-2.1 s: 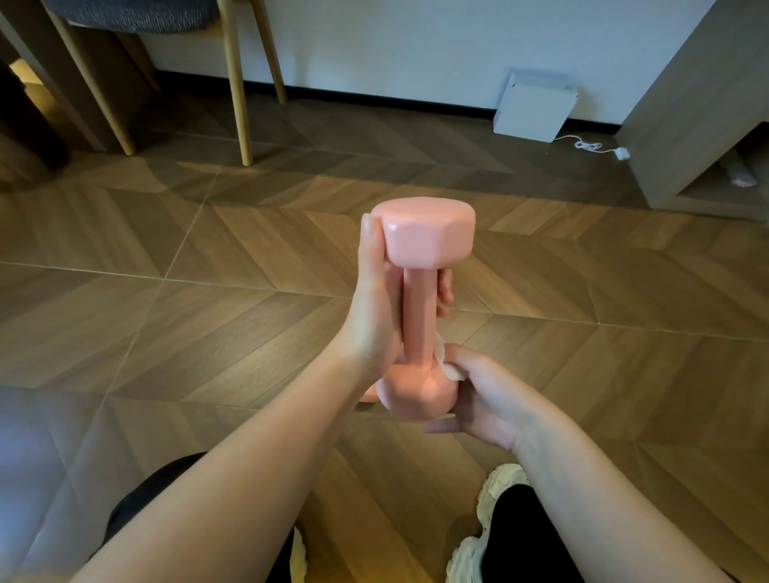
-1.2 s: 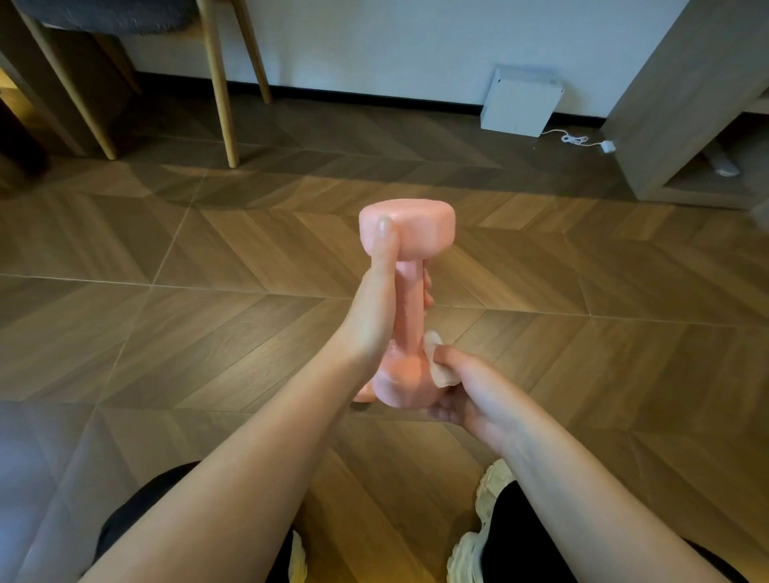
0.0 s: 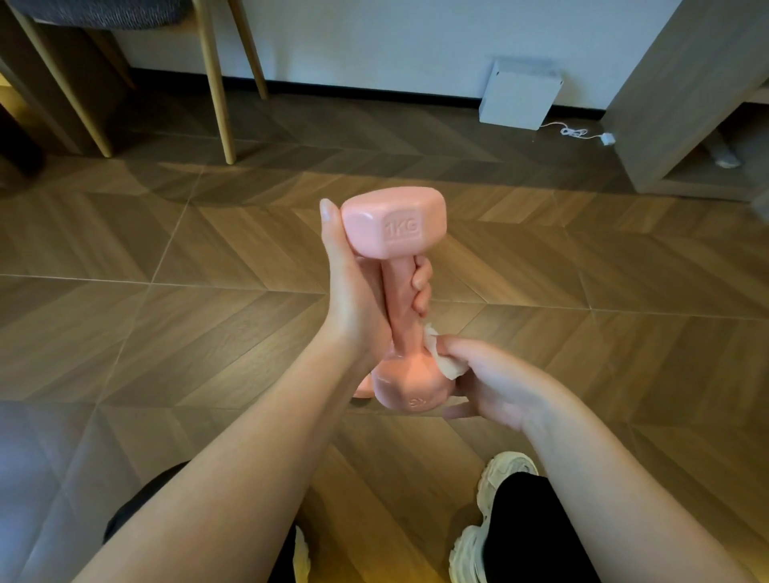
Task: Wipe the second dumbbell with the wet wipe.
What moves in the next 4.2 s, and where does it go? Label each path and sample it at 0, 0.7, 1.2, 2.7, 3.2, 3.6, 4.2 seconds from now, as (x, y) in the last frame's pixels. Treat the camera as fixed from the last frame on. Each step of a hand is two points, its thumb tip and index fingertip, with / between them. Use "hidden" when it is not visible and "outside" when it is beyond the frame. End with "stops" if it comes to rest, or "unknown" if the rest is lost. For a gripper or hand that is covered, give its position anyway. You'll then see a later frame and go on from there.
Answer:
pink dumbbell: (402, 303) (413, 321) (409, 307) (399, 316) (427, 317) (439, 330) (498, 301)
white wet wipe: (443, 356) (449, 369) (427, 342) (411, 361) (431, 334) (461, 326) (515, 283)
left hand: (334, 201)/(434, 264) (362, 199)/(448, 295) (385, 203)/(446, 280) (366, 212)/(428, 258) (435, 230)/(469, 267) (484, 269)/(463, 302) (453, 304)/(436, 327)
right hand: (421, 343)/(410, 355) (428, 369)/(418, 376) (405, 330)/(397, 351) (393, 359)/(402, 346) (415, 322)/(412, 316) (443, 301)/(440, 296) (528, 266)/(508, 265)

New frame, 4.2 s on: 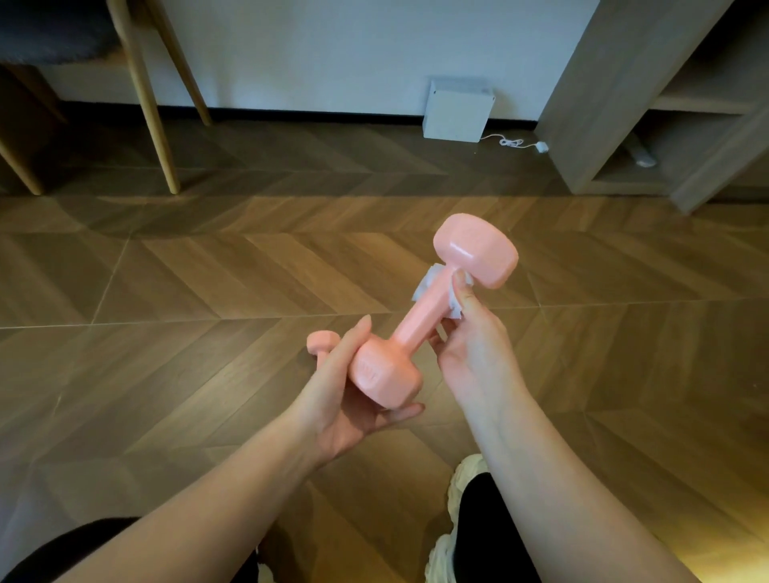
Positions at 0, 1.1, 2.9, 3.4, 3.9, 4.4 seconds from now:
pink dumbbell: (428, 311) (429, 299) hidden (450, 296) (452, 299) (434, 285)
white wet wipe: (442, 292) (452, 283) hidden (467, 283) (466, 286) (453, 272)
left hand: (381, 319)/(377, 341) (375, 296)/(392, 335) unknown
right hand: (450, 275)/(436, 275) (466, 266)/(450, 264) unknown

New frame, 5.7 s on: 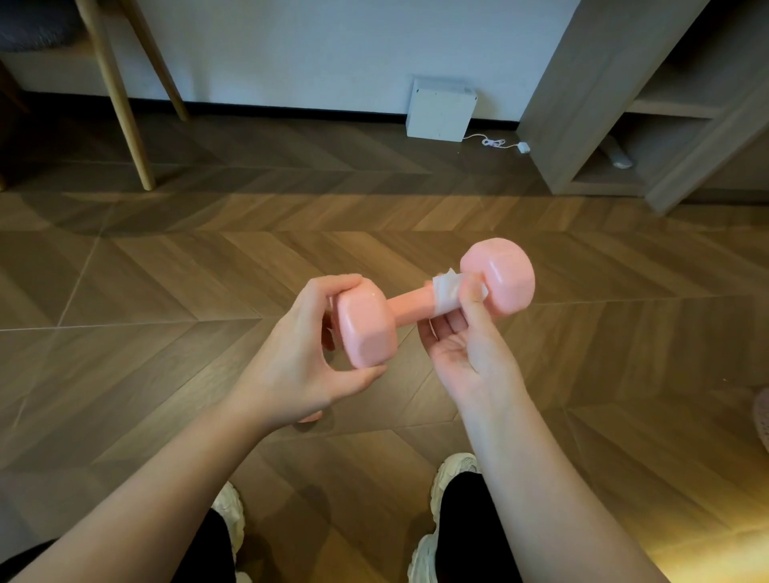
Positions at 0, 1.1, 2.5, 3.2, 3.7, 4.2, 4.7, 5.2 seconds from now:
pink dumbbell: (428, 302) (428, 299) (416, 306) (416, 315) (419, 310) (418, 311) (419, 308) (409, 318)
white wet wipe: (451, 291) (447, 289) (431, 304) (423, 314) (411, 318) (412, 318) (415, 317) (427, 323)
left hand: (387, 370)/(366, 282) (382, 365)/(370, 291) (389, 379)/(367, 293) (378, 335)/(364, 298) (378, 361)/(366, 274) (372, 329)/(362, 293) (369, 355)/(363, 281) (378, 377)/(359, 298)
right hand: (458, 277)/(445, 275) (467, 266)/(441, 268) (435, 285)/(414, 289) (423, 298)/(414, 299) (414, 299)/(407, 300) (407, 303)/(405, 300) (407, 303)/(403, 300) (418, 312)/(420, 306)

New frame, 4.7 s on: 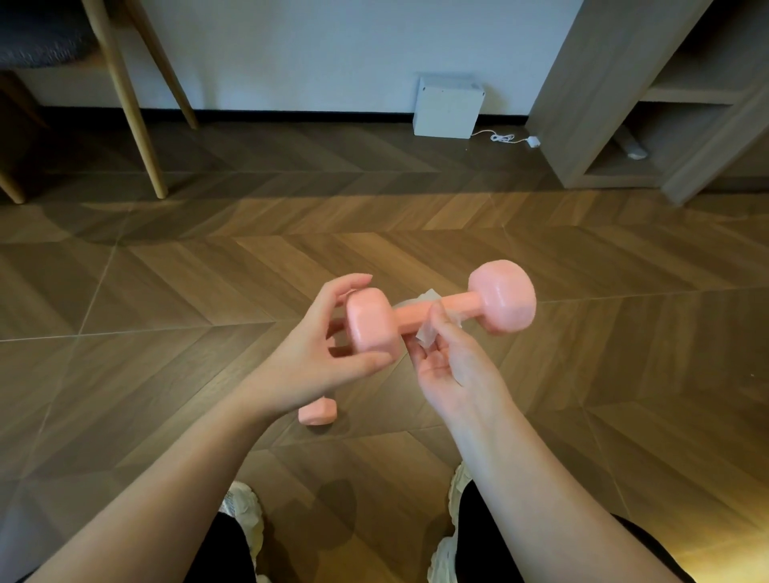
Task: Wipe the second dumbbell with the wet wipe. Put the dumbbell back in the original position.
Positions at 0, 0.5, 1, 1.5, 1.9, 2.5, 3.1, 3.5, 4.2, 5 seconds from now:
pink dumbbell: (435, 310) (424, 320) (390, 329) (381, 369) (377, 379) (379, 377) (411, 348) (526, 245) (606, 151) (574, 158)
pink dumbbell: (318, 402) (318, 402) (318, 402) (318, 402) (327, 316) (328, 313) (392, 248) (580, 38) outside (656, 27)
white wet wipe: (430, 319) (443, 325) (396, 331) (389, 365) (383, 376) (395, 366) (425, 339) (541, 237) (617, 146) (578, 154)
left hand: (386, 359)/(378, 283) (395, 380)/(373, 301) (368, 345)/(363, 356) (324, 365)/(314, 375) (321, 373)/(316, 380) (324, 372)/(319, 377) (358, 341)/(355, 345) (472, 229)/(471, 232) (566, 127)/(559, 136) (552, 149)/(547, 153)
right hand: (422, 305)/(418, 302) (433, 313)/(436, 308) (396, 320)/(381, 325) (373, 362)/(378, 366) (371, 371)/(380, 372) (379, 370)/(390, 374) (407, 338)/(414, 348) (524, 231)/(523, 245) (603, 138)/(601, 157) (574, 150)/(572, 158)

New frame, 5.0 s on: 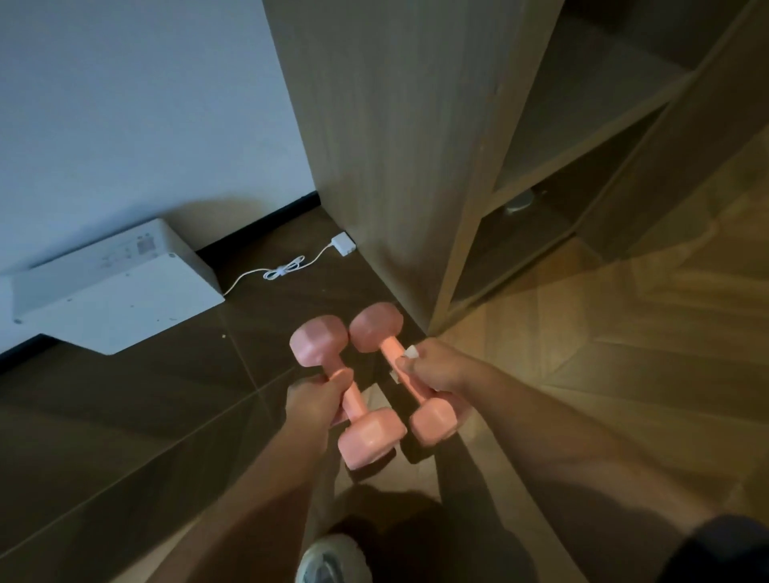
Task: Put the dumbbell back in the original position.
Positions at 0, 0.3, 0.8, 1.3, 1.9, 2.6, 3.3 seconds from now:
pink dumbbell: (404, 371) (392, 354) (392, 354) (389, 346) stops
pink dumbbell: (346, 389) (342, 379) (342, 379) (347, 366) stops
white wet wipe: (410, 355) (395, 339) (394, 339) (392, 331) (387, 329) (399, 336) (411, 379)
left hand: (348, 374)/(345, 378) (349, 372)/(343, 372) (346, 369)/(345, 374) (353, 357)/(349, 362) (351, 355)/(348, 360) (354, 359)/(336, 354) (379, 407)/(377, 379)
right hand: (396, 357)/(401, 363) (380, 341)/(387, 349) (378, 334)/(388, 352) (375, 340)/(383, 345) (374, 331)/(382, 335) (382, 347)/(384, 323) (409, 379)/(390, 359)

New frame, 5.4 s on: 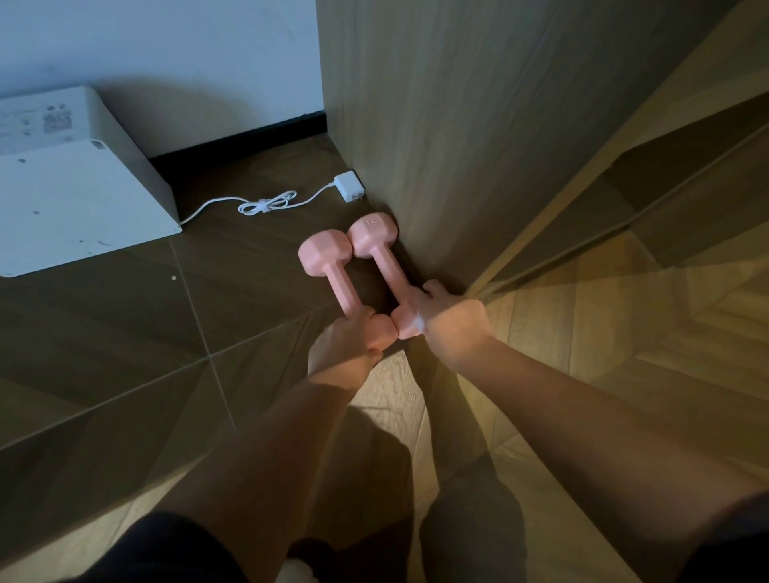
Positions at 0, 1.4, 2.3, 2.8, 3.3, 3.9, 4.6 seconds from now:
white wet wipe: (416, 323) (379, 315) (380, 320) (359, 320) (387, 334) (415, 303) (400, 311)
left hand: (381, 347)/(369, 311) (365, 356)/(350, 324) (367, 362)/(349, 328) (367, 360)/(351, 329) (365, 359)/(349, 325) (357, 362)/(356, 311) (356, 347)/(359, 307)
right hand: (428, 317)/(411, 288) (381, 341)/(372, 312) (387, 353)/(377, 309) (369, 364)/(353, 321) (399, 345)/(391, 335) (410, 355)/(406, 298) (420, 339)/(400, 315)

